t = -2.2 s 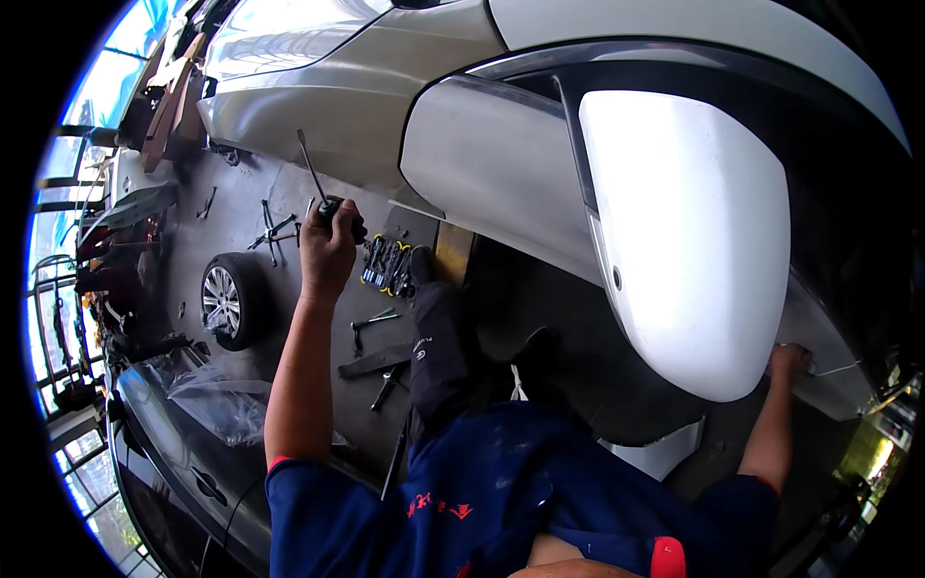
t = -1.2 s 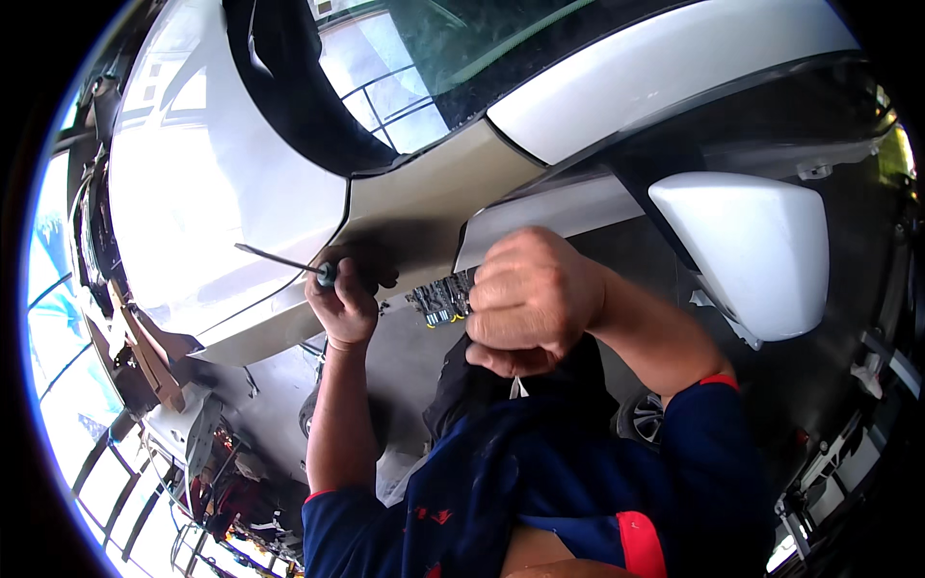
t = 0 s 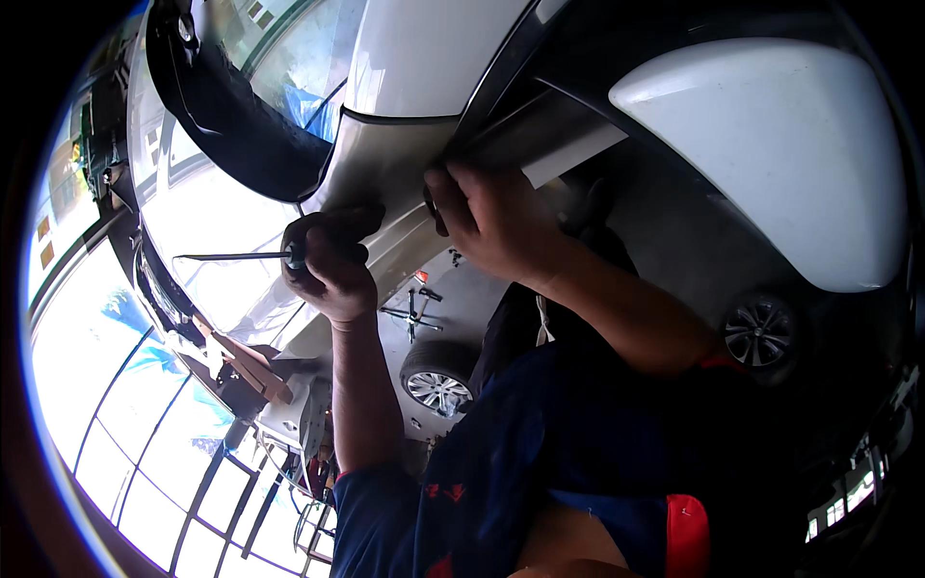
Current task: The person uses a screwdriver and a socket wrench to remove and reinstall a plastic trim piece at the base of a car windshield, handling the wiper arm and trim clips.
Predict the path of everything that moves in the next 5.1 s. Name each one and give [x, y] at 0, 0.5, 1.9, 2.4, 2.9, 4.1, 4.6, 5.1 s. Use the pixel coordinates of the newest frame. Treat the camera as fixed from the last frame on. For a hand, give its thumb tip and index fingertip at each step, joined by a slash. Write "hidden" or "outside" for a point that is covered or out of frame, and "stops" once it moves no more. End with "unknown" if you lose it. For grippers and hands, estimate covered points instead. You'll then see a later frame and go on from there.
green-handled flathead screwdriver: [269, 256] [263, 248] [327, 250] [318, 261] [298, 228] [557, 188] [493, 119] [494, 125]
left hand: [306, 232]/[336, 211] [300, 225]/[332, 211] [371, 222]/[381, 218] [363, 224]/[377, 218] [351, 219]/[354, 216] [434, 124]/[291, 24] [454, 139]/[326, 104] [268, 180]/[252, 164]
right hand: [428, 183]/[444, 198] [425, 156]/[444, 171] [464, 368]/[477, 337] [448, 331]/[453, 308] [392, 290]/[408, 273] [507, 191]/[513, 205] [433, 125]/[476, 152] [434, 109]/[468, 143]

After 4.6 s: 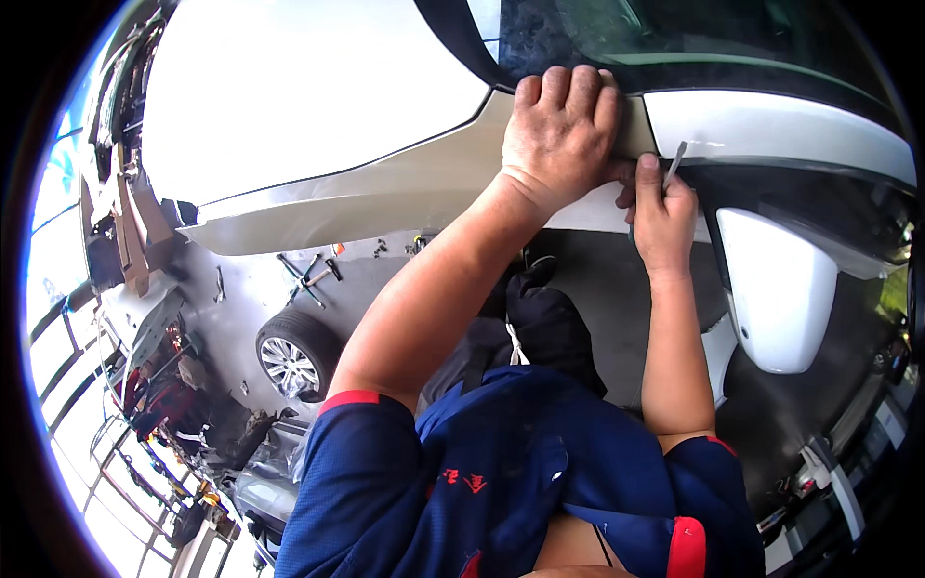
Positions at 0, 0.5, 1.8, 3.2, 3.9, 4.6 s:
green-handled flathead screwdriver: [666, 179] [665, 182] [662, 192] [655, 174] [642, 183] [630, 174]
left hand: [624, 166]/[603, 75] [489, 53]/[492, 30] [575, 153]/[566, 102] [624, 44]/[620, 23] [619, 47]/[622, 21] [602, 161]/[634, 81]
right hand: [644, 153]/[621, 182] [652, 148]/[624, 174] [637, 158]/[616, 188] [632, 151]/[619, 180] [617, 162]/[606, 189] [623, 157]/[615, 189]

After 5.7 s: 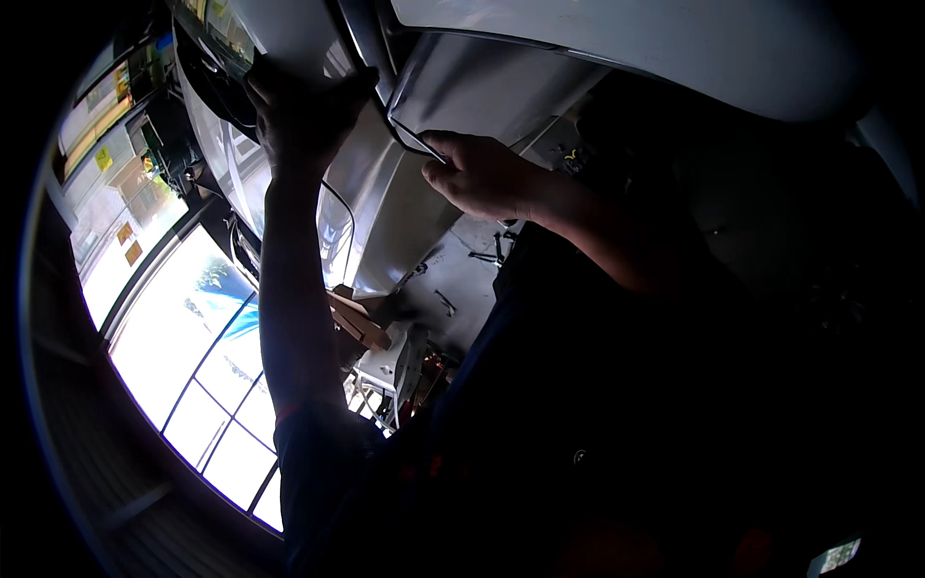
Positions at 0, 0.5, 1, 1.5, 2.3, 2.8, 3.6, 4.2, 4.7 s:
green-handled flathead screwdriver: [438, 158] [402, 182] [386, 169] [374, 169] [400, 172] [390, 182] [397, 174] [397, 177] [396, 188]
left hand: [377, 80]/[279, 55] [379, 81]/[284, 55] [386, 78]/[288, 54] [373, 79]/[268, 42] [385, 80]/[284, 49] [391, 78]/[298, 51] [385, 79]/[283, 54] [388, 82]/[294, 50] [370, 80]/[262, 54]
right hand: [435, 170]/[429, 139] [394, 179]/[395, 181] [370, 177]/[371, 162] [356, 187]/[366, 158] [384, 186]/[389, 191] [367, 194]/[376, 181] [373, 182]/[385, 165] [372, 184]/[389, 169] [374, 199]/[390, 174]

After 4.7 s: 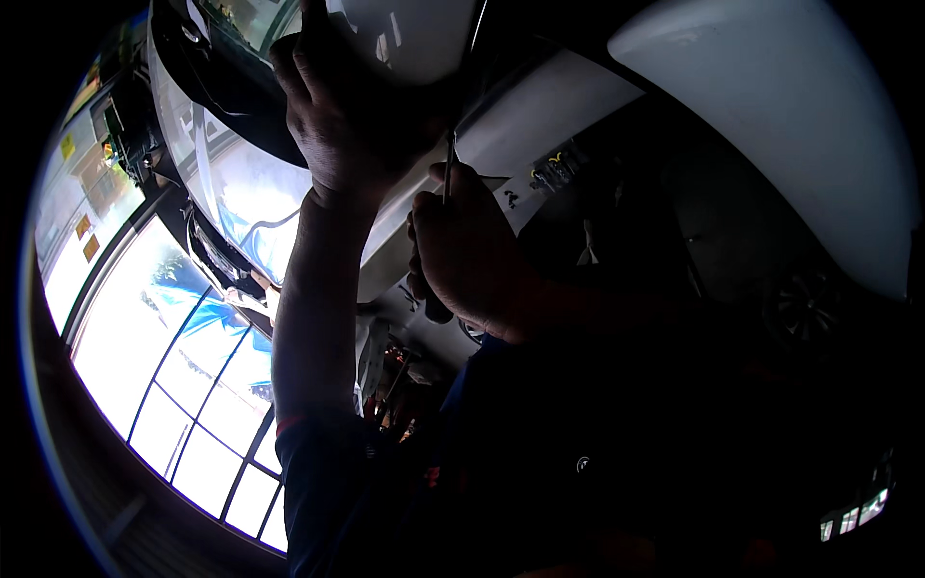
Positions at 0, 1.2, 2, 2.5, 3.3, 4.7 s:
green-handled flathead screwdriver: [445, 202] [433, 201] [453, 191] [568, 241] [707, 220] [684, 226]
left hand: [452, 61]/outside [450, 86]/[350, 15] [443, 42]/outside [428, 47]/outside [501, 123]/[471, 126] [516, 188]/[484, 166]
right hand: [422, 215]/[433, 182] [391, 241]/[406, 242] [430, 210]/[432, 175] [562, 253]/[545, 237] [697, 226]/[690, 216] [667, 236]/[663, 225]

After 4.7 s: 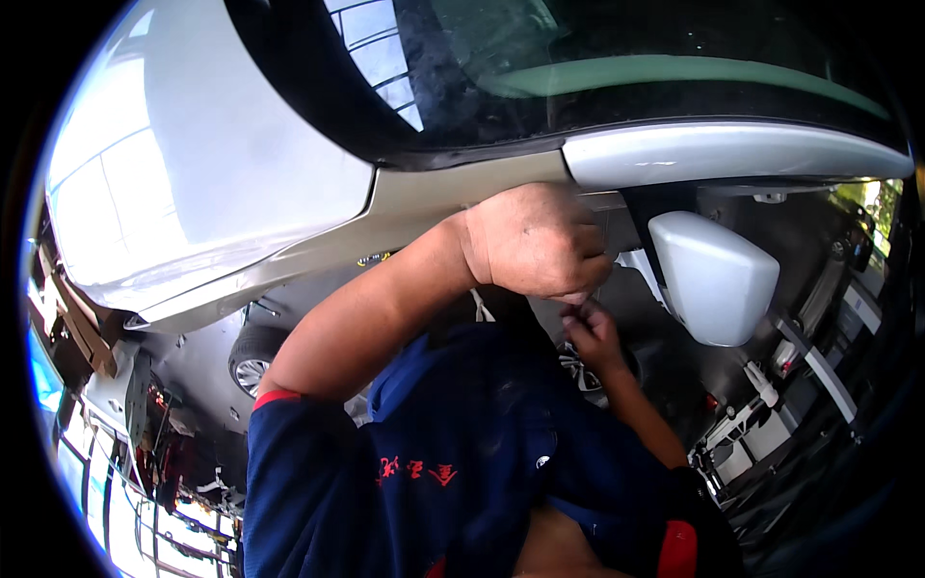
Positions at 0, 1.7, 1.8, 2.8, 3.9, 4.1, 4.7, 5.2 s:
green-handled flathead screwdriver: [581, 312] [608, 207] [614, 207] [625, 191] [617, 182] [610, 180] [586, 182] [588, 179]
black plastic windshield corner trim piece: [422, 156] [476, 146] [476, 147] [485, 137] [505, 115] [507, 123] [490, 132] [492, 125]
left hand: [582, 285]/[571, 263] [466, 152]/[482, 136] [463, 152]/[481, 136] [456, 138]/[480, 117] [465, 154]/[476, 129] [460, 156]/[471, 131] [453, 158]/[484, 115] [487, 145]/[507, 108]
right hand: [567, 318]/[563, 310] [560, 186]/[575, 208] [567, 187]/[579, 202] [569, 162]/[572, 133] [580, 179]/[554, 144] [570, 166]/[549, 146] [555, 169]/[526, 140] [555, 173]/[528, 149]

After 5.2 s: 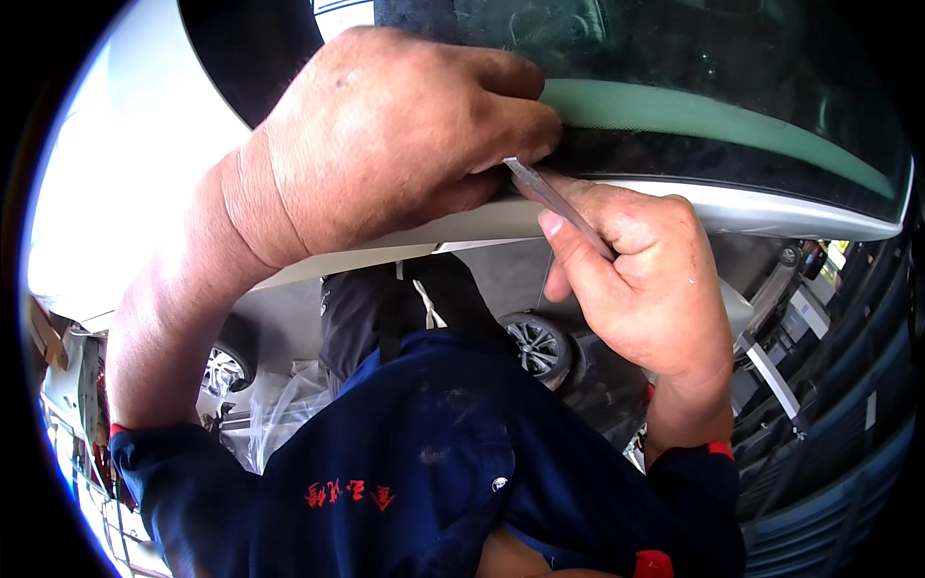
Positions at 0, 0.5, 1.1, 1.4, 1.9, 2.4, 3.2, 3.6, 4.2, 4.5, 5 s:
green-handled flathead screwdriver: [590, 234] [602, 233] [630, 254] [652, 262] [626, 267] [509, 176] [556, 250] [539, 257] [535, 238] stops
black plastic windshield corner trim piece: [500, 176] [515, 172] [488, 118] [489, 109] [500, 110] [380, 165] [408, 172] [415, 175] [419, 175] [417, 174] [414, 164]
left hand: [472, 173]/[509, 135] [464, 173]/[466, 148] [464, 129]/[473, 93] [490, 128]/[478, 98] [484, 126]/[458, 104] [350, 186]/[365, 151] [357, 177]/[363, 162] [358, 185]/[363, 168] [363, 186]/[364, 168] [361, 190]/[361, 169] [353, 174]/[355, 151]
right hand: [553, 221]/[522, 184] [552, 212]/[540, 160] [563, 209]/[579, 121] [580, 280]/[593, 197] [622, 327]/[605, 274] [482, 238]/[481, 208] [622, 297]/[574, 241] [618, 307]/[563, 252] [595, 288]/[548, 237] [590, 281]/[549, 235] [581, 284]/[544, 237]

